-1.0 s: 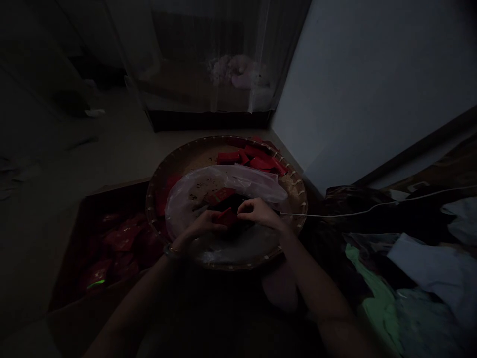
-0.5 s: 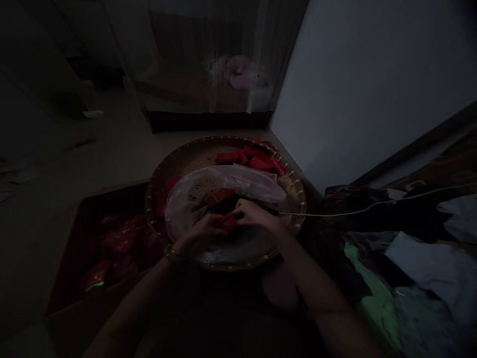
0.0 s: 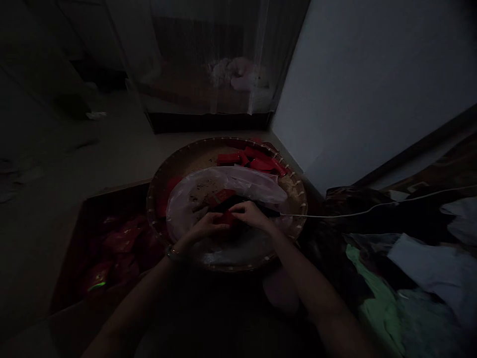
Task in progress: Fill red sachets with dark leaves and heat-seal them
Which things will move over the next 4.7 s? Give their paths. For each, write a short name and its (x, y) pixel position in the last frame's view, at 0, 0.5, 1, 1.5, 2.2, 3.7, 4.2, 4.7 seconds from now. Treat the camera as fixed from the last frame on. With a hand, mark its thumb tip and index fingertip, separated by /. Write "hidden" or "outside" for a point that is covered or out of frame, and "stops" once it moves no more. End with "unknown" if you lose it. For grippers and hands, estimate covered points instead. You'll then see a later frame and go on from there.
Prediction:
left hand: (231, 227)/(229, 225) (233, 233)/(232, 224) (230, 236)/(230, 225) (229, 233)/(230, 223) (226, 234)/(229, 225) (226, 236)/(231, 228) stops
right hand: (230, 213)/(226, 213) (232, 209)/(234, 213) (238, 210)/(242, 213) (242, 205)/(242, 207) (246, 213)/(238, 214) (240, 225)/(232, 227) (237, 221)/(234, 225) (237, 222)/(245, 228)

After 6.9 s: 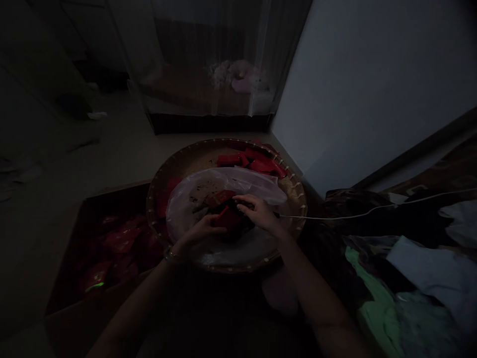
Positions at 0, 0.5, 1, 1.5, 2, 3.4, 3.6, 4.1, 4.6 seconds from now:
red sachet: (225, 218) (226, 220) (228, 220) (230, 223) (229, 215) (235, 219) (235, 223) (235, 223) (228, 212)
black corded heat sealer: (270, 213) (270, 213) (270, 213) (270, 213) hidden (258, 205) (253, 208) (254, 209) (260, 209)
left hand: (228, 232)/(230, 224) (228, 231)/(230, 223) (230, 229)/(233, 224) (233, 235)/(232, 229) (231, 234)/(232, 228) (233, 238)/(234, 237) (234, 239)/(235, 239) (234, 240)/(235, 239) (225, 232)/(226, 231)
right hand: (238, 207)/(232, 201) (232, 211)/(229, 217) (231, 212)/(234, 216) (225, 207)/(233, 213) unknown

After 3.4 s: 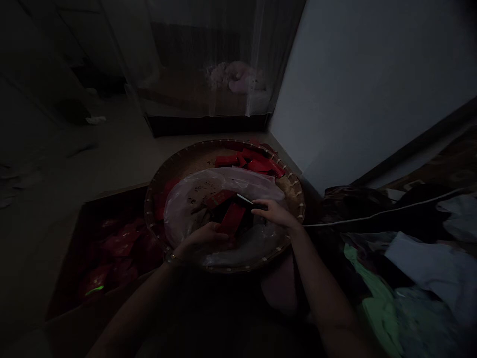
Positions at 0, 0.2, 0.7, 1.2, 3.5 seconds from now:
red sachet: (233, 219) (233, 223) (233, 223) (225, 213) hidden
black corded heat sealer: (255, 205) (251, 208) (251, 209) (258, 208) (267, 218)
left hand: (231, 238)/(232, 237) (232, 240)/(233, 239) (232, 240)/(233, 239) (222, 232)/(224, 232) (207, 206)/(207, 204)
right hand: (250, 211)/(248, 204) (247, 214)/(245, 206) (247, 214)/(244, 208) (258, 215)/(255, 207) (224, 207)/(223, 204)

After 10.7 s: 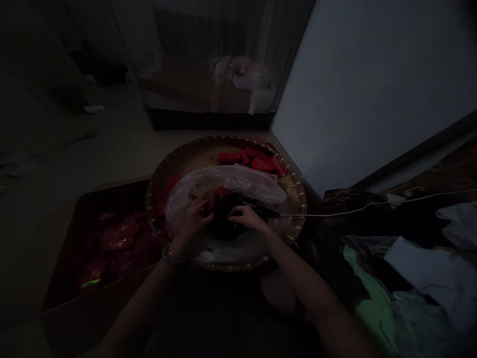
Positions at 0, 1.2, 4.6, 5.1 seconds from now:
red sachet: hidden (219, 209) (210, 205) (211, 204)
right hand: (228, 219)/(228, 217) (230, 200)/(226, 202) (234, 216)/(226, 214) (233, 213)/(226, 212)

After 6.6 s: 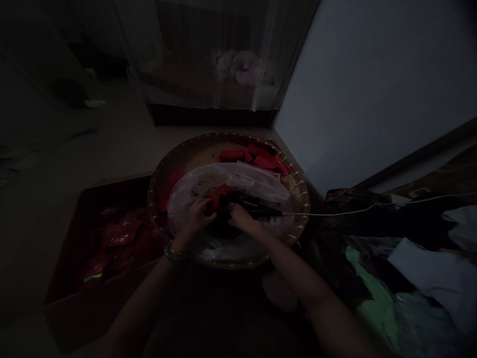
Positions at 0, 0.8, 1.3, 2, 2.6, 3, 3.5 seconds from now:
red sachet: (214, 203) (215, 202) (216, 202) (217, 207) (219, 213) (219, 211) (223, 207)
left hand: (214, 212)/(214, 199) (215, 212)/(215, 200) (216, 213)/(216, 200) (217, 214)/(217, 201) (223, 221)/(222, 214) (223, 221)/(222, 207) (224, 223)/(223, 214)
right hand: (229, 221)/(220, 214) (237, 205)/(233, 202) (229, 200)/(223, 196) (224, 209)/(221, 197) (228, 207)/(227, 199) (233, 197)/(230, 196) (236, 205)/(234, 203)

